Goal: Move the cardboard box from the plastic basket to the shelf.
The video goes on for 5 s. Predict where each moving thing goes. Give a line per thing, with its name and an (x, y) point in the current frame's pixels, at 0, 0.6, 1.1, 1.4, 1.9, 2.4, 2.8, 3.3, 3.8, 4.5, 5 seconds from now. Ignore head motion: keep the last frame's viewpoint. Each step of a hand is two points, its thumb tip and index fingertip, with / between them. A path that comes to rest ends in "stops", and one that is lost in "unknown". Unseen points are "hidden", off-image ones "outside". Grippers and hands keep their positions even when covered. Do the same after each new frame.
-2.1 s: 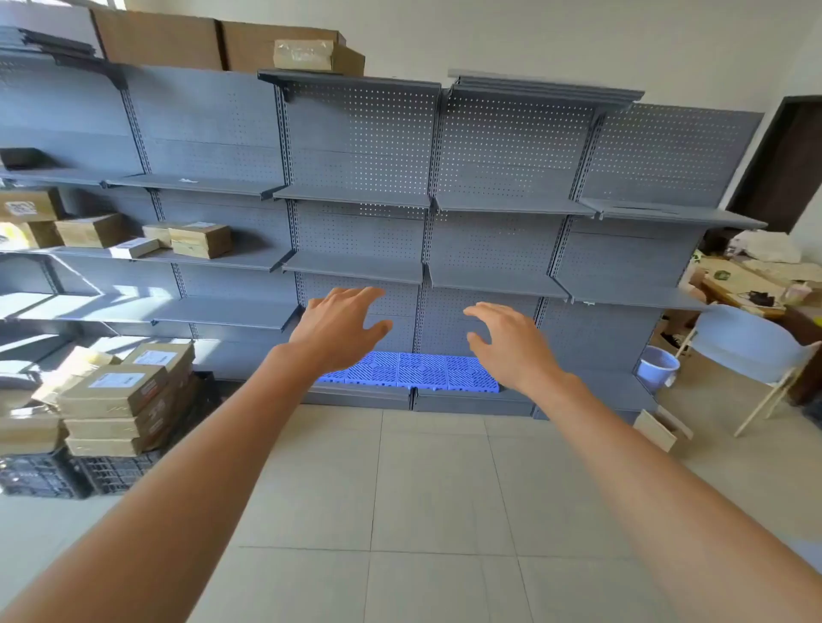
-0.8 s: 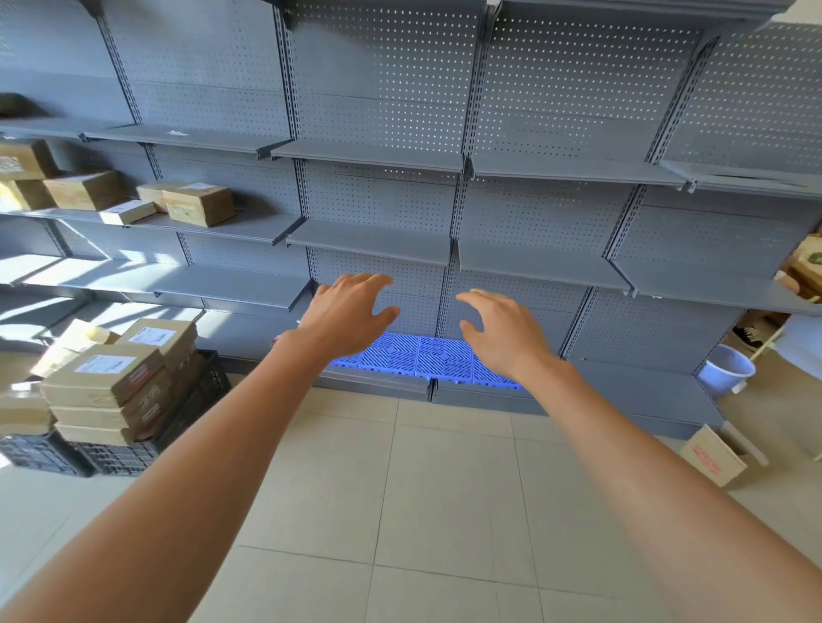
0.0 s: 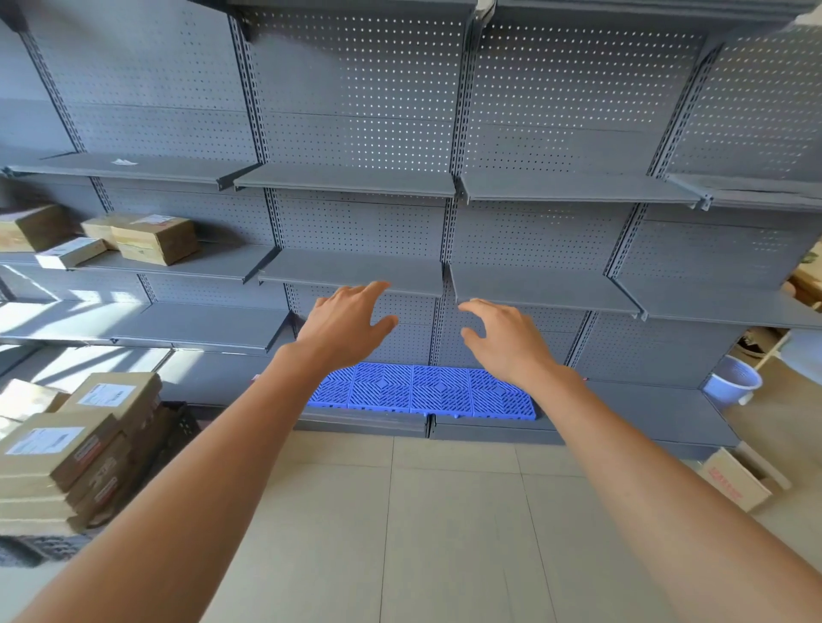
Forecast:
left hand: (399, 315)/(386, 278) (397, 272)/(383, 241) (326, 244)/(316, 219) (307, 232)/(298, 218) (320, 218)/(309, 210) (305, 228)/(299, 217) (288, 231)/(283, 220) (313, 235)/(305, 225) (290, 233)/(284, 224) (284, 220)/(276, 213) (223, 233)/(213, 228)
right hand: (467, 328)/(463, 303) (452, 282)/(446, 265) (370, 254)/(367, 241) (349, 241)/(347, 234) (357, 231)/(354, 225) (343, 237)/(341, 229) (327, 238)/(326, 230) (350, 242)/(347, 234) (332, 238)/(329, 230) (322, 223)/(318, 217) (261, 234)/(255, 229)

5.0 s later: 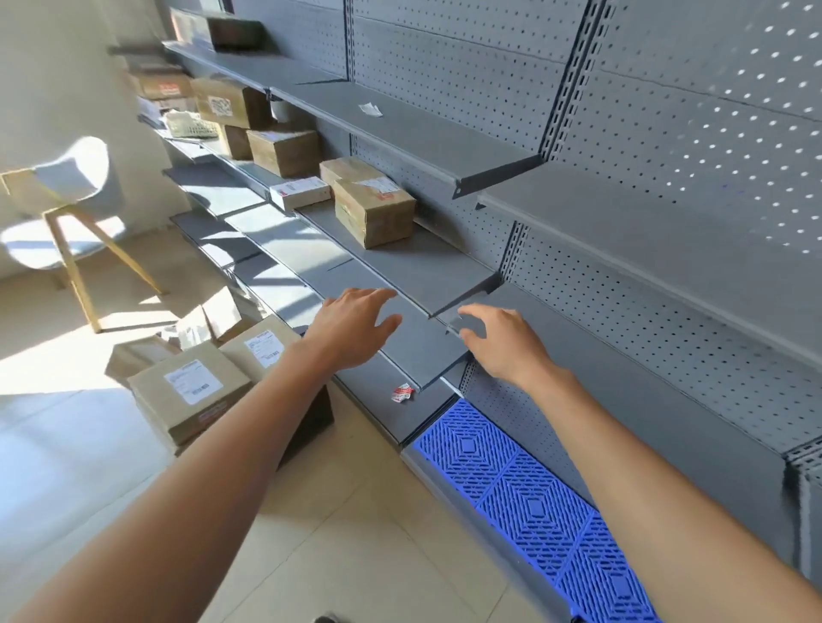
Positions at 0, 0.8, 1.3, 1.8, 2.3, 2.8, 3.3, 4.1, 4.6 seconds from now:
cardboard box with white label and red sticker: (191, 390) (191, 390) (191, 390) (191, 390) (191, 390) (192, 387) (183, 359) (244, 305) (330, 336)
left hand: (401, 312)/(396, 287) (201, 303)/(197, 289) (161, 308)/(150, 299) (139, 343)/(130, 340) (167, 383)/(149, 377) (185, 397)/(157, 389) (178, 377)/(144, 362) (224, 333)/(198, 301) (312, 366)/(292, 330)
right hand: (465, 332)/(462, 311) (249, 302)/(246, 291) (214, 305)/(209, 299) (198, 334)/(195, 323) (215, 366)/(212, 351) (217, 386)/(213, 361) (210, 358)/(211, 331) (267, 325)/(277, 291) (355, 363)/(369, 329)

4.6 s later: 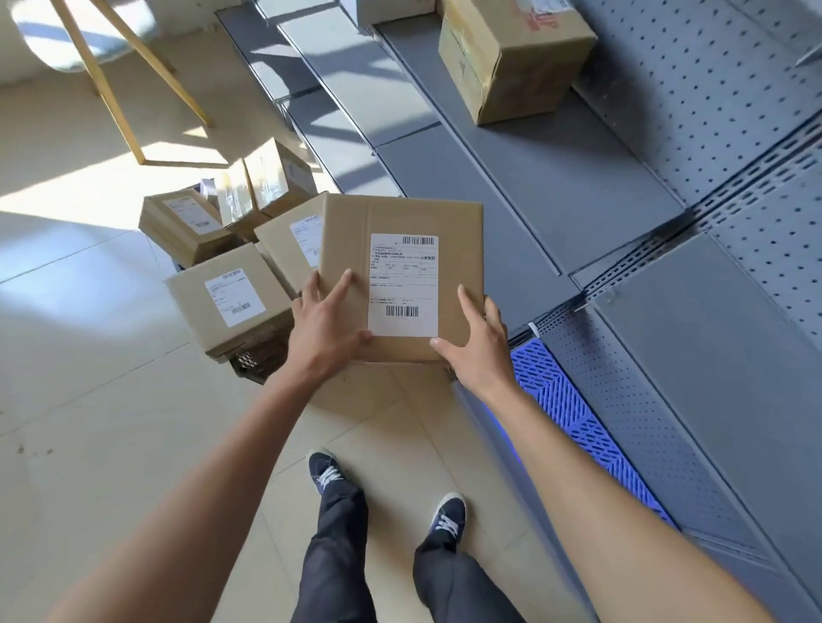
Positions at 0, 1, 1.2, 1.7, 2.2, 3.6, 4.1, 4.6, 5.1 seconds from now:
cardboard box with white label and red sticker: (402, 279) (498, 415) (532, 426) (554, 440) (537, 418) (535, 427) (534, 432) (549, 351) (549, 351)
left hand: (370, 334)/(346, 268) (465, 459)/(451, 402) (498, 467)/(486, 415) (521, 466)/(522, 432) (505, 429)/(513, 408) (505, 448)/(504, 429) (491, 453)/(488, 432) (414, 458)/(407, 436) (328, 460)/(317, 440)
right hand: (433, 340)/(465, 286) (522, 474)/(552, 426) (553, 482)/(581, 441) (567, 486)/(593, 455) (542, 451)/(565, 430) (542, 448)/(552, 433) (529, 452)/(537, 432) (442, 447)/(445, 421) (368, 440)/(362, 412)

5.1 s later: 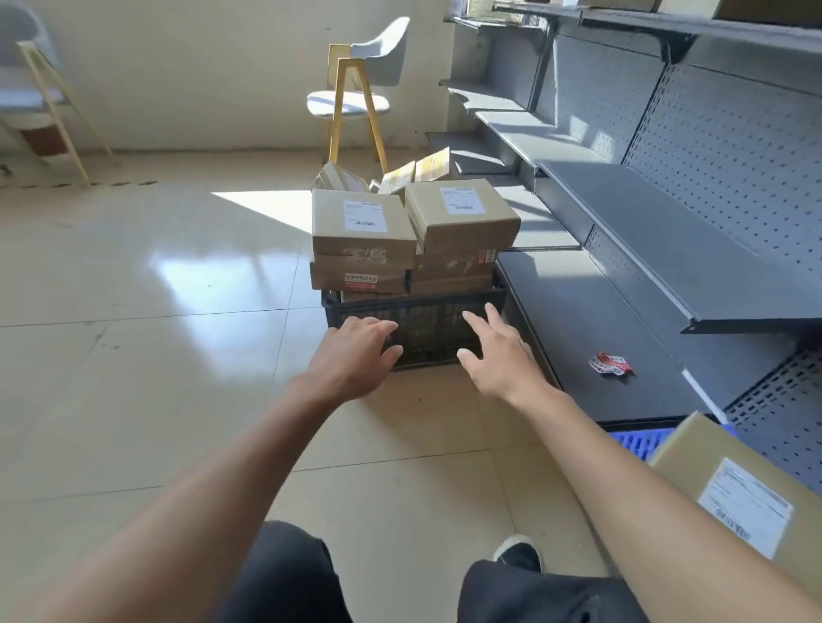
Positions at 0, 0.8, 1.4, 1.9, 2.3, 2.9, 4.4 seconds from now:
cardboard box with white label and torn tape: (363, 225) (363, 225) (363, 225) (362, 222) (359, 228) (391, 214) (761, 359)
left hand: (398, 345)/(392, 322) (361, 295)/(356, 282) (333, 249)/(319, 225) (331, 228)/(322, 218) (322, 237)/(313, 222) (348, 232)/(338, 210) (663, 362)/(671, 327)
right hand: (463, 348)/(468, 310) (417, 309)/(421, 285) (393, 255)/(408, 233) (395, 240)/(408, 227) (393, 241)/(409, 230) (428, 251)/(443, 231) (804, 463)/outside

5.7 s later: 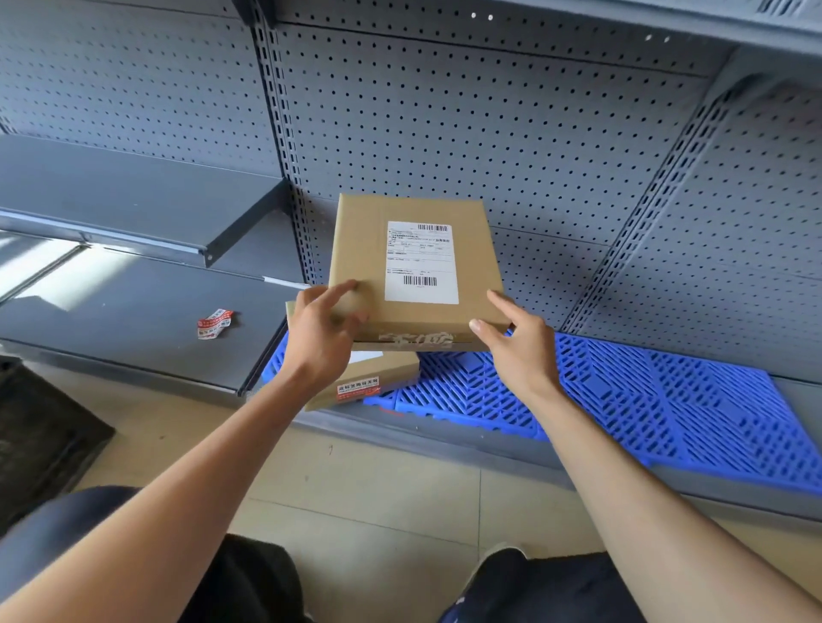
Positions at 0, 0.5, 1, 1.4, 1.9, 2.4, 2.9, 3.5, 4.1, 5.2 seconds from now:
cardboard box with white label and red sticker: (360, 372) (360, 372) (360, 372) (360, 372) (360, 372) (340, 342) (346, 342) (340, 337) (328, 332) (342, 344)
cardboard box with white label and torn tape: (416, 270) (443, 302) (485, 322) (488, 334) (488, 359) (482, 358) (473, 355) (452, 354) (433, 347) (442, 350)
left hand: (355, 312)/(355, 284) (395, 336)/(393, 312) (428, 336)/(425, 314) (433, 344)/(429, 329) (432, 375)/(426, 357) (415, 374)/(410, 352) (383, 387)/(396, 372) (356, 375)/(363, 350) (335, 373)/(343, 349) (345, 379)/(355, 346)
right hand: (474, 324)/(488, 290) (484, 327)/(512, 306) (522, 368)/(546, 357) (524, 380)/(548, 372) (527, 397)/(550, 384) (489, 389)/(499, 368) (445, 397)/(448, 371) (426, 396)/(428, 378) (406, 387)/(408, 369) (415, 392)/(416, 371)

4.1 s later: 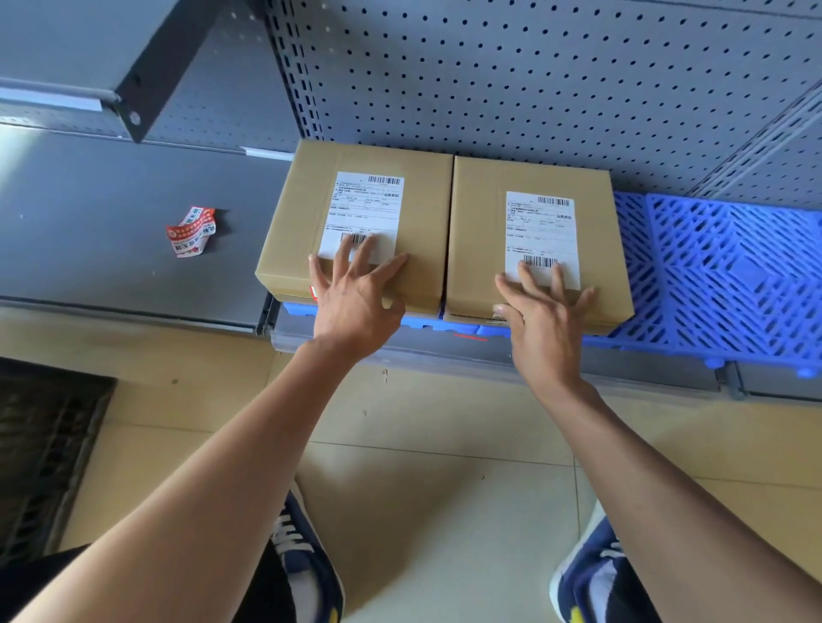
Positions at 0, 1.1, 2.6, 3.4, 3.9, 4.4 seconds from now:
cardboard box with white label and red sticker: (358, 227) (384, 237) stops
left hand: (395, 300)/(400, 260) (410, 307)/(417, 255) outside outside outside outside
right hand: (504, 310)/(503, 284) (516, 316)/(515, 286) outside outside outside outside

